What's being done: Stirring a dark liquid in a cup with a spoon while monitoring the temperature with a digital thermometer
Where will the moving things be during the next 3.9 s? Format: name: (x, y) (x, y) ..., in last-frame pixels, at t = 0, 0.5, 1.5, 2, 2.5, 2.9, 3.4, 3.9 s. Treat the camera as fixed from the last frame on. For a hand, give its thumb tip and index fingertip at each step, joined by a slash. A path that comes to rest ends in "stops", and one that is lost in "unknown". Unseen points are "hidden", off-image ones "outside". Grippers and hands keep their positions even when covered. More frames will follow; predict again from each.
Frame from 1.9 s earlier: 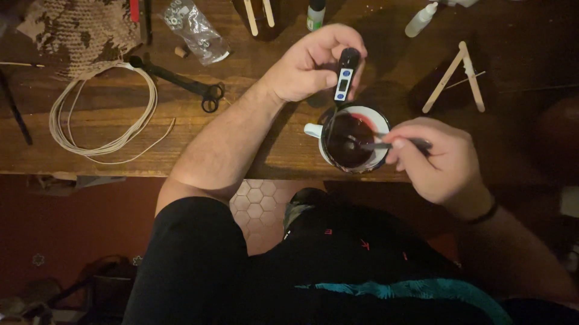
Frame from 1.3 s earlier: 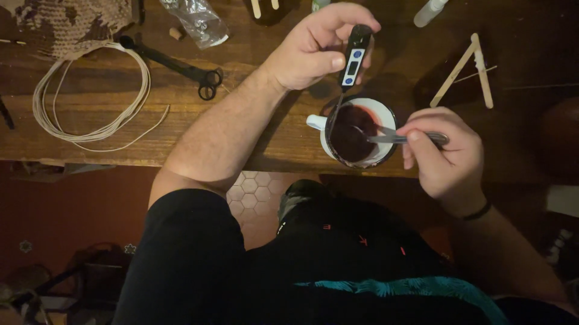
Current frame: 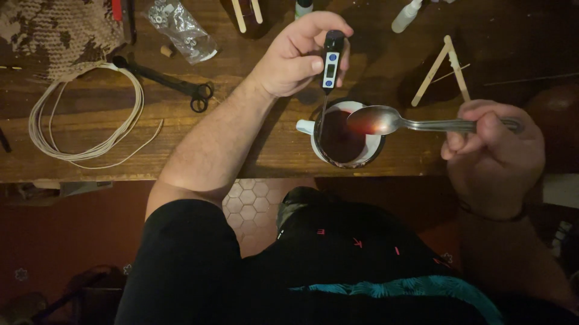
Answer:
digital probe thermometer: (330, 71) (331, 72) (326, 73) (325, 71) (327, 73) (332, 77) (331, 87) (335, 91)
metal spoon: (432, 125) (436, 127) (384, 139) (403, 124) (433, 119) (411, 130) (373, 150) (379, 137)
left hand: (323, 64)/(347, 33) (324, 66)/(347, 34) (318, 66)/(342, 35) (318, 65)/(341, 32) (319, 66)/(342, 36) (326, 71)/(347, 42) (328, 83)/(345, 58) (329, 88)/(347, 61)
right hand: (484, 118)/(469, 121) (486, 122)/(473, 125) (396, 127)/(383, 134) (445, 109)/(435, 113) (484, 115)/(473, 112) (442, 125)/(434, 125) (388, 149)/(378, 151) (397, 135)/(385, 137)

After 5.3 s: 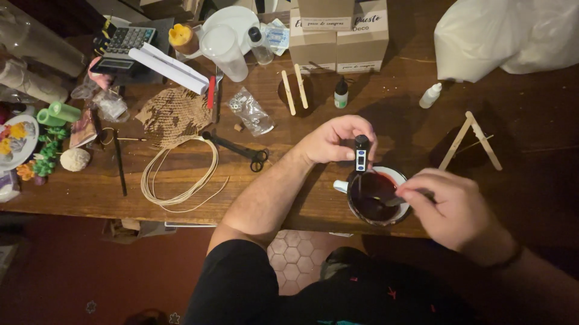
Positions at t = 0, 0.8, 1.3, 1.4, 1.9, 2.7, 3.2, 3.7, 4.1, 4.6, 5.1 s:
metal spoon: (398, 200) (387, 189) (392, 198) (398, 196) (399, 187) (399, 192) (390, 187) (386, 193) (385, 191) (387, 194) (392, 196)
right hand: (402, 191)/(401, 193) (395, 187)/(390, 187) (398, 190)/(395, 191) (410, 185)/(405, 189) (410, 180)/(406, 182) (408, 182)/(403, 185) (402, 182)/(393, 181) (394, 187)/(391, 189) (396, 186)/(389, 186) (395, 185)/(390, 190) (402, 186)/(397, 189)

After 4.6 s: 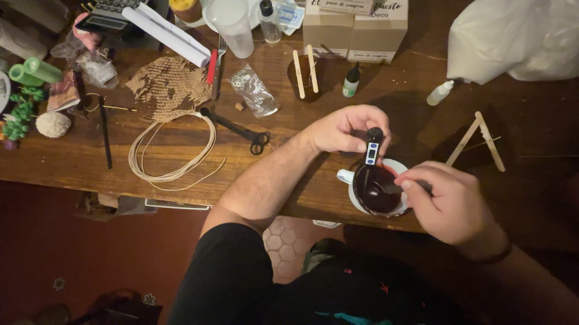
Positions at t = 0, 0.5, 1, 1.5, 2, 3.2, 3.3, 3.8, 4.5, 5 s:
metal spoon: (396, 188) (401, 190) (406, 182) (404, 181) (402, 181) (405, 182) (396, 182) (394, 188) (406, 184) (404, 179)
right hand: (406, 179)/(399, 184) (412, 181)/(407, 183) (421, 175)/(415, 179) (418, 172)/(409, 175) (415, 174)/(403, 177) (421, 171)/(411, 176) (408, 176)/(400, 177) (405, 181)/(396, 181) (420, 173)/(411, 177) (416, 170)/(407, 173)

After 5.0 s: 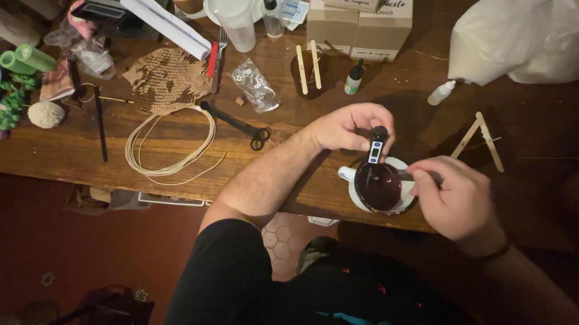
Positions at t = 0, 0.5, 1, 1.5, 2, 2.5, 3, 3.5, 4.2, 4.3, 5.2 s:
metal spoon: (407, 177) (404, 179) (402, 178) (397, 183) (401, 189) (405, 189) (411, 186) (410, 184) (399, 188) (404, 192) (399, 188)
right hand: (420, 168)/(411, 171) (417, 167)/(409, 172) (415, 169)/(406, 170) (412, 173)/(403, 178) (415, 179)/(406, 181) (422, 179)/(412, 183) (426, 176)/(418, 180) (427, 175)/(416, 177) (411, 181)/(403, 185) (419, 184)/(410, 185) (413, 179)/(404, 183)

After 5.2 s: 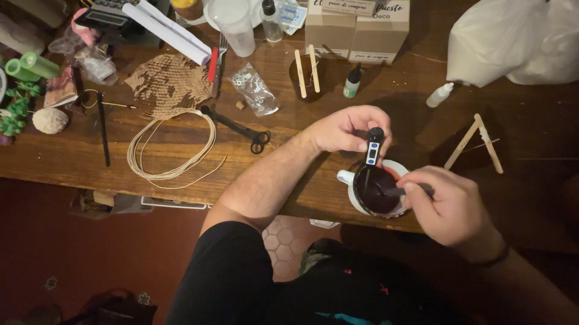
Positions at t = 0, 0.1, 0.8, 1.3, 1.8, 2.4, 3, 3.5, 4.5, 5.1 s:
metal spoon: (398, 190) (408, 188) (397, 185) (396, 190) (397, 196) (412, 189) (398, 185) (398, 188) (408, 192) (401, 195)
right hand: (412, 181)/(403, 185) (424, 181)/(413, 184) (410, 178)/(403, 178) (409, 184)/(399, 186) (411, 188)/(401, 191) (431, 179)/(420, 186) (412, 183)/(402, 184) (409, 182)/(400, 184) (419, 183)/(411, 189) (416, 192)/(406, 194)

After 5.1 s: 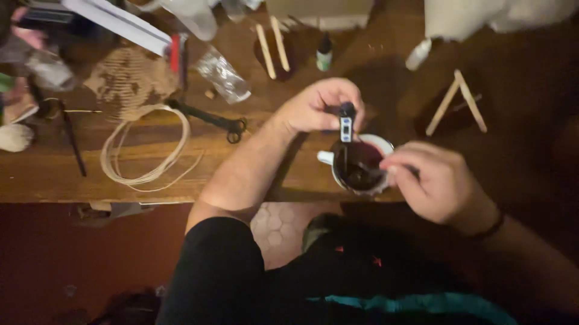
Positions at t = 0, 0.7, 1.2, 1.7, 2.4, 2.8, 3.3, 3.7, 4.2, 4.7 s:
metal spoon: (380, 169) (385, 181) (393, 168) (393, 164) (393, 164) (390, 167) (389, 162) (390, 161) (385, 162) (378, 166)
right hand: (394, 164)/(385, 168) (397, 176)/(387, 179) (408, 161)/(397, 165) (407, 159)/(397, 161) (410, 157)/(401, 163) (406, 160)/(397, 162) (403, 157)/(394, 157) (403, 155)/(394, 157) (398, 157)/(388, 157) (388, 158)/(381, 162)

